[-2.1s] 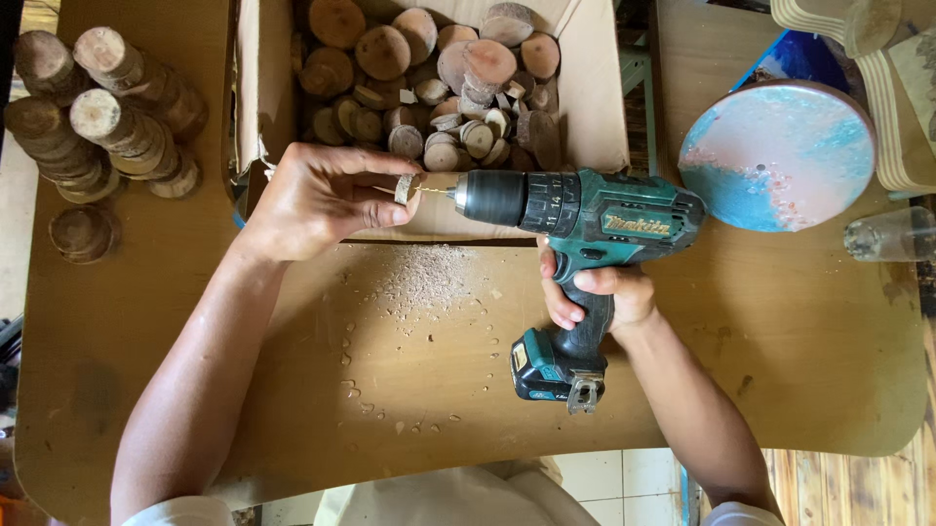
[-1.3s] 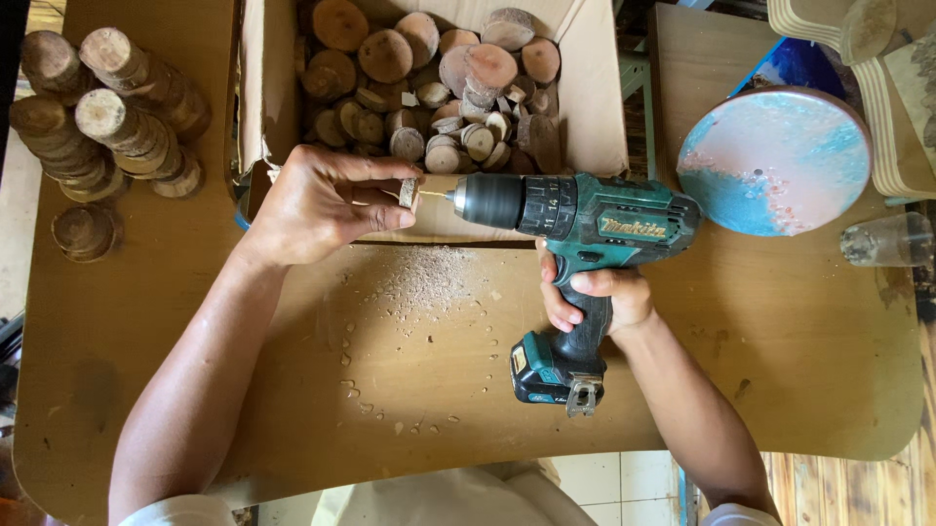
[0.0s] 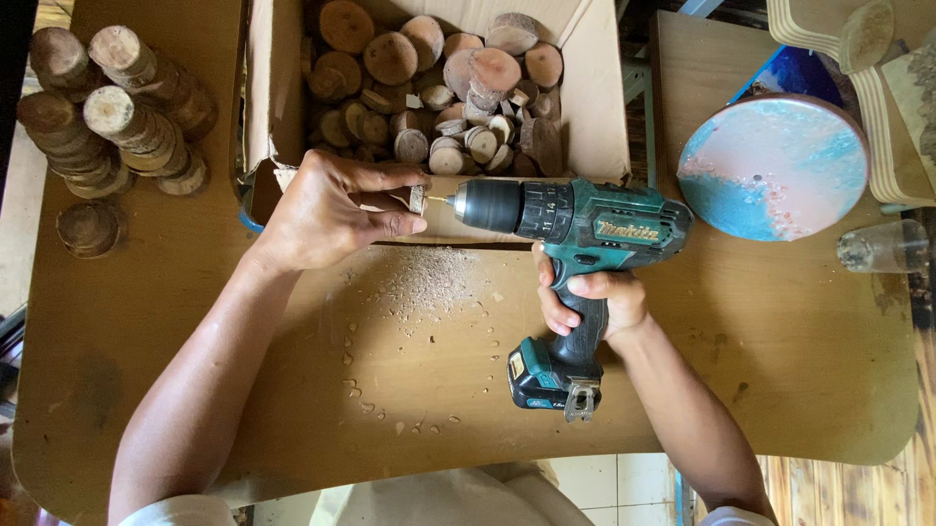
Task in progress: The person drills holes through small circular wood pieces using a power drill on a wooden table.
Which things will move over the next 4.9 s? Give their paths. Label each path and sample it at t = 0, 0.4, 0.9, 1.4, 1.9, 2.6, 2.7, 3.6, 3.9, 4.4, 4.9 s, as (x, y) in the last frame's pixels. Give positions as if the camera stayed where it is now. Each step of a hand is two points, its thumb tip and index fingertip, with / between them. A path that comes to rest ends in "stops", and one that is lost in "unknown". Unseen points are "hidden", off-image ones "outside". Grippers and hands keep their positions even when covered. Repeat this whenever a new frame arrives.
teal Makita cordless drill: (586, 224) (575, 226) (582, 228) (587, 228) (585, 229) (580, 228) (579, 227) (603, 217) (600, 210) (589, 204) (587, 199)
small pale wood disc: (418, 199) (429, 208) (432, 206) (424, 201) (430, 205) (435, 204) (435, 205) (361, 158) (376, 160) (305, 123) outside
left hand: (414, 228)/(422, 181) (427, 232)/(437, 195) (431, 239)/(438, 186) (423, 234)/(431, 183) (433, 239)/(438, 193) (438, 232)/(444, 185) (436, 232)/(445, 187) (344, 162)/(369, 115) (354, 150)/(381, 110) (294, 118)/(306, 86) (18, 84)/outside
right hand: (575, 290)/(542, 280) (566, 292)/(532, 281) (575, 289)/(538, 281) (577, 292)/(541, 281) (577, 292)/(541, 284) (574, 291)/(539, 280) (574, 291)/(537, 278) (592, 277)/(549, 257) (593, 265)/(550, 246) (590, 257)/(556, 235) (590, 253)/(552, 222)

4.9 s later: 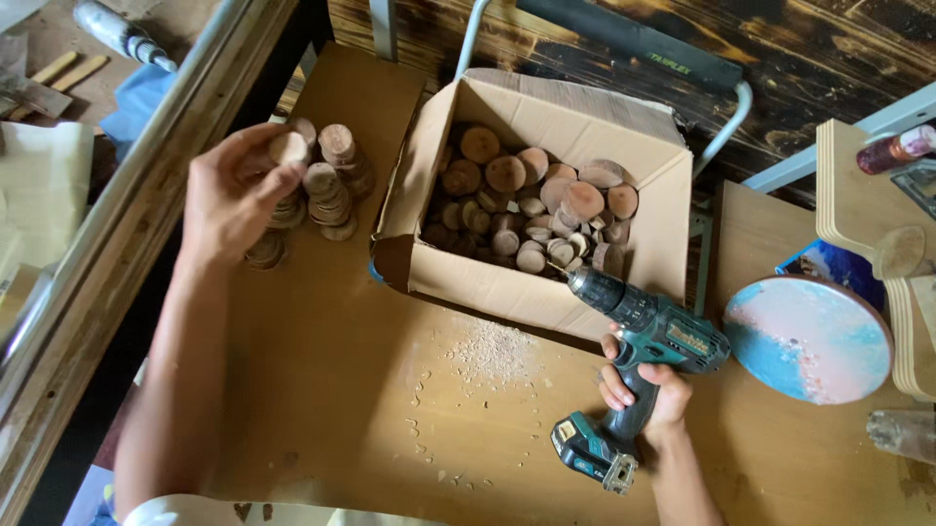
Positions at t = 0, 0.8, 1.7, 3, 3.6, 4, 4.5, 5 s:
teal Makita cordless drill: (651, 327) (626, 329) (616, 332) (618, 330) (624, 334) (647, 341) (653, 344) (665, 360)
small pale wood disc: (288, 149) (333, 134) stops
small brownish wood disc: hidden hidden hidden hidden (507, 250) (514, 287) (532, 288) (532, 299)
left hand: (303, 169)/(287, 128) (346, 151)/(336, 119) (349, 156)/(330, 113) (487, 206)/(492, 191) (508, 266)/(509, 242) (511, 304)/(523, 268) (518, 289)/(533, 278) (521, 286)/(541, 276)
right hand: (646, 372)/(617, 336) (628, 372)/(590, 347) (625, 378)/(580, 354) (627, 371)/(585, 365) (631, 375)/(589, 365) (649, 387)/(605, 365) (654, 391)/(598, 359) (647, 413)/(612, 379)

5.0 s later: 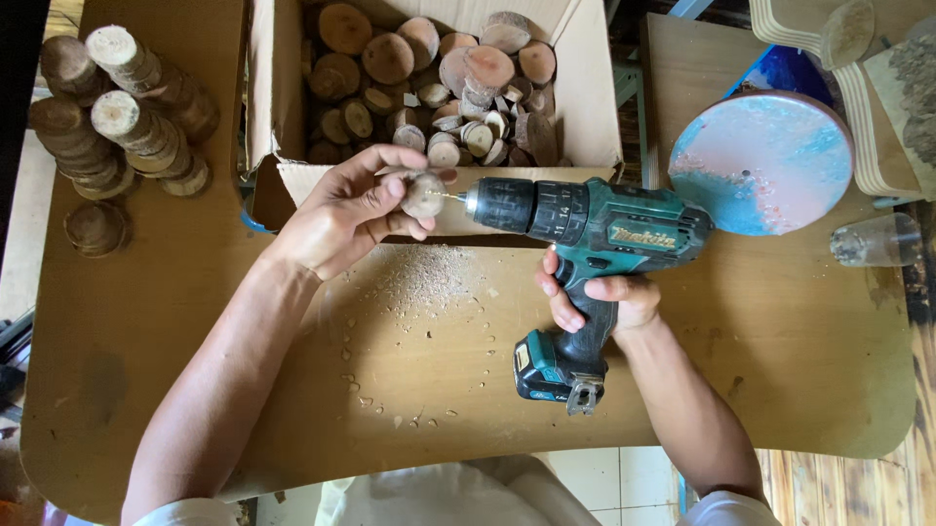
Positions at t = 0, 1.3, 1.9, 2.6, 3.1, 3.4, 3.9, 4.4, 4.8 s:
left hand: (400, 180)/(427, 163) (417, 215)/(432, 180) (415, 207)/(435, 175) (419, 224)/(428, 178) (419, 232)/(418, 178) (419, 234)/(418, 182) (418, 238)/(422, 186) stops

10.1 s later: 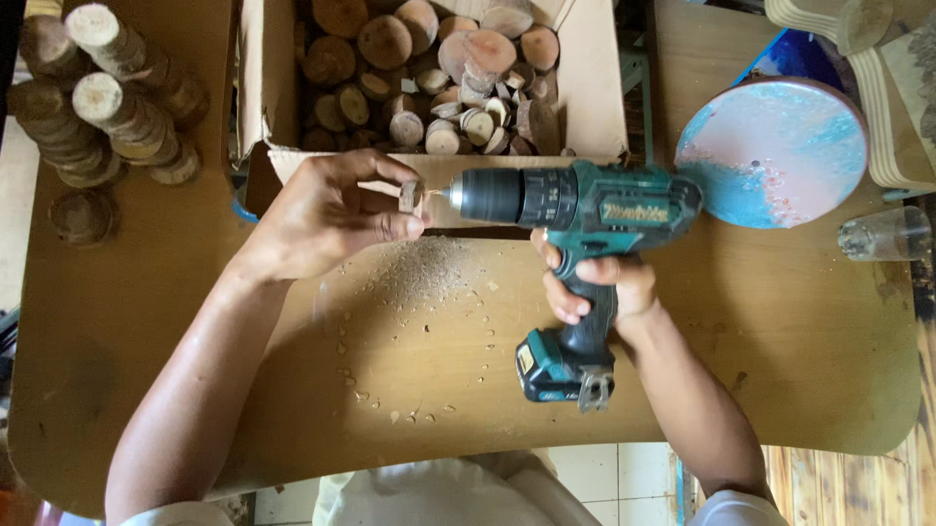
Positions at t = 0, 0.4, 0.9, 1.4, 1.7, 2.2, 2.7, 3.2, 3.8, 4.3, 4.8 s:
teal Makita cordless drill: (588, 209) (581, 183) (572, 179) (570, 179) (570, 178) (572, 181) (572, 181) (560, 182) (567, 184) stops
small brownish wood disc: (412, 197) (408, 177) (414, 172) (413, 173) (410, 173) (408, 173) (404, 172) (414, 182) (400, 174) (411, 183) (398, 173)
left hand: (421, 240)/(423, 196) (422, 213)/(413, 164) (427, 202)/(411, 148) (425, 204)/(411, 149) (420, 202)/(406, 148) (418, 198)/(408, 145) (415, 194)/(405, 144) (421, 207)/(414, 163) (406, 201)/(395, 152) (418, 222)/(415, 180) (405, 199)/(400, 149)
right hand: (585, 268)/(551, 261) (580, 237)/(546, 226) (574, 231)/(534, 227) (578, 233)/(533, 227) (582, 234)/(534, 226) (584, 235)/(535, 226) (585, 235)/(538, 229) (573, 237)/(529, 230) stops

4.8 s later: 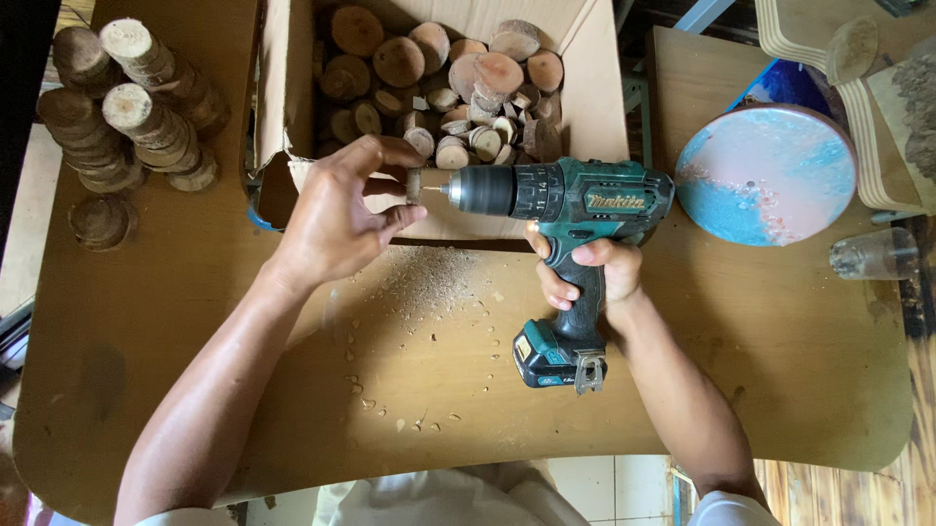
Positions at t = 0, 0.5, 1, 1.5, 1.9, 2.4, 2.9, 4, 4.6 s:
teal Makita cordless drill: (576, 202) (584, 212) (544, 232) (521, 238) (520, 238) (517, 241) stops
small brownish wood disc: (414, 186) (385, 161) (392, 164) (368, 156) (305, 126) outside (41, 85) (61, 95) (61, 95)
left hand: (420, 211)/(416, 163) (366, 167)/(400, 123) (373, 176)/(389, 140) (348, 160)/(353, 137) (316, 166)/(300, 96) outside (68, 101)/(8, 49) (89, 118)/(26, 64) (326, 124)/(319, 73)
right hand: (586, 254)/(540, 245) (598, 266)/(550, 252) (568, 278)/(507, 259) (549, 288)/(515, 298) (547, 287)/(513, 299) (546, 286)/(514, 298) (543, 288)/(515, 298) (546, 286)/(516, 299) (539, 275)/(505, 295)

